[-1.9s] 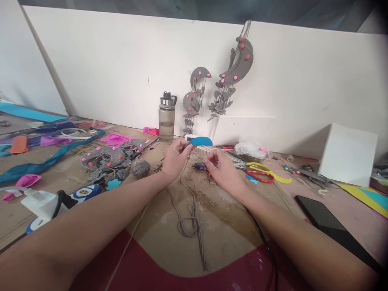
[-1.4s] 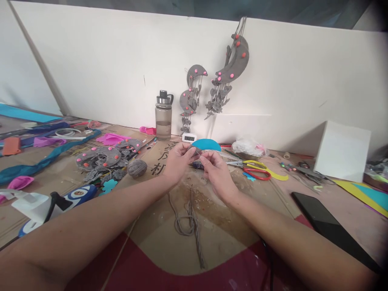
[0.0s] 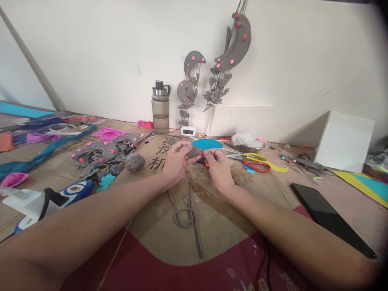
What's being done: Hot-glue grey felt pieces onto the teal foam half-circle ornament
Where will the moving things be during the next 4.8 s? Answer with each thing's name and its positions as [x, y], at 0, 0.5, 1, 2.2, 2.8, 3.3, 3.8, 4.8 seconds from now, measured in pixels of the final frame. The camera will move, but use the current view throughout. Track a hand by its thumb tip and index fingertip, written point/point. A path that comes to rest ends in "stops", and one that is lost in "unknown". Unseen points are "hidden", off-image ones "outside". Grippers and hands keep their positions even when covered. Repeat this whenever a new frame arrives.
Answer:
teal crescent ornament partly wrapped in grey yarn: [206, 145] [206, 146] [207, 144] [193, 141] [190, 137] [172, 132] [174, 133] [181, 136]
blue hot glue gun: [202, 161] [202, 161] [202, 161] [202, 161] [202, 161] [207, 159] [215, 143] [199, 151]
left hand: [195, 146]/[191, 148] [194, 148]/[191, 148] [195, 144]/[192, 147] [198, 150]/[196, 155] [198, 147]/[194, 150] [183, 139]/[181, 142] [185, 140]/[183, 143] [188, 146]/[186, 150]
right hand: [205, 151]/[203, 154] [204, 151]/[203, 154] [205, 150]/[204, 153] [204, 152]/[210, 149] [202, 152]/[204, 153] [209, 163]/[215, 164] [215, 154]/[214, 150] [200, 162]/[199, 155]

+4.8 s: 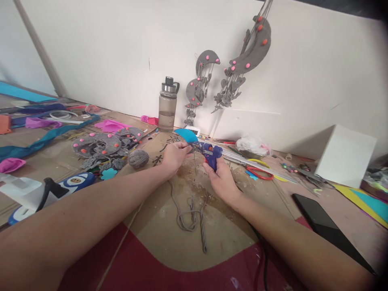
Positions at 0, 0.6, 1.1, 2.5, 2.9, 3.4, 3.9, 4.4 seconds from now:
teal crescent ornament partly wrapped in grey yarn: [188, 136] [188, 136] [187, 135] [187, 133] [199, 139] [198, 139] [200, 140] [201, 142]
left hand: [194, 147]/[192, 150] [193, 147]/[191, 151] [194, 146]/[191, 148] [195, 142]/[192, 145] [201, 149]/[196, 153] [203, 148]/[198, 153] stops
right hand: [206, 164]/[205, 156] [206, 164]/[206, 155] [207, 163]/[207, 155] [215, 161]/[219, 164] [202, 158]/[209, 152] [211, 153]/[211, 154] stops

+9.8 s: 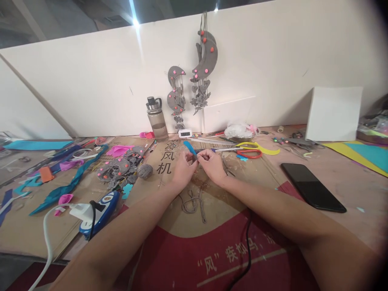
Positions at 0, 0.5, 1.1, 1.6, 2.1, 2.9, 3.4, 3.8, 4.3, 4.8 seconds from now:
teal crescent ornament partly wrapped in grey yarn: [190, 149] [194, 147] [202, 150] [200, 149] [195, 146] [190, 145] [187, 145] [181, 148] [183, 145] [184, 146]
blue hot glue gun: [212, 151] [212, 151] [212, 151] [212, 151] [210, 152] [207, 153] [212, 137] [199, 146] [197, 150] [197, 151]
left hand: [200, 160]/[193, 156] [195, 159]/[191, 156] [194, 155]/[193, 155] [192, 154]/[191, 155] [187, 151]/[188, 153] [183, 150]/[183, 153] [182, 151]/[180, 153] stops

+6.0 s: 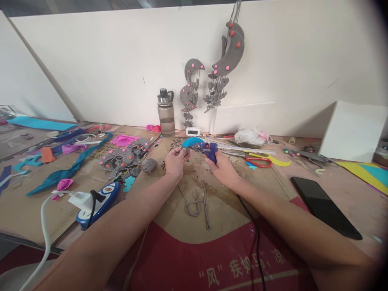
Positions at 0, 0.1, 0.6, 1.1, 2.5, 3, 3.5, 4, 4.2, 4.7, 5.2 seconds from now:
teal crescent ornament partly wrapped in grey yarn: [191, 143] [191, 143] [190, 141] [195, 142] [205, 147] [206, 148] stops
left hand: [187, 147]/[185, 150] [187, 147]/[184, 150] [184, 147]/[182, 150] [190, 148]/[187, 150] [195, 150]/[193, 153] [196, 152]/[193, 155] stops
right hand: [207, 159]/[207, 148] [208, 159]/[207, 148] [210, 157]/[210, 149] [214, 156]/[220, 155] [207, 153]/[207, 156] stops

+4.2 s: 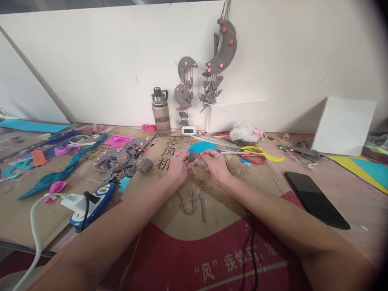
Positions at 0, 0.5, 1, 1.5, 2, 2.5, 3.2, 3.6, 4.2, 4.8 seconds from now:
teal crescent ornament partly wrapped in grey yarn: [201, 147] [201, 147] [202, 147] [202, 148] [202, 148] [203, 146] [200, 148] [191, 149] [190, 146] [191, 144]
left hand: [191, 153]/[189, 153] [192, 152]/[190, 152] [191, 152]/[190, 152] [189, 152]/[187, 152] [190, 152]/[187, 152] [192, 153]/[188, 152] [202, 160]/[194, 154] [198, 157]/[196, 160] [197, 153]/[193, 156] [196, 150]/[191, 153]

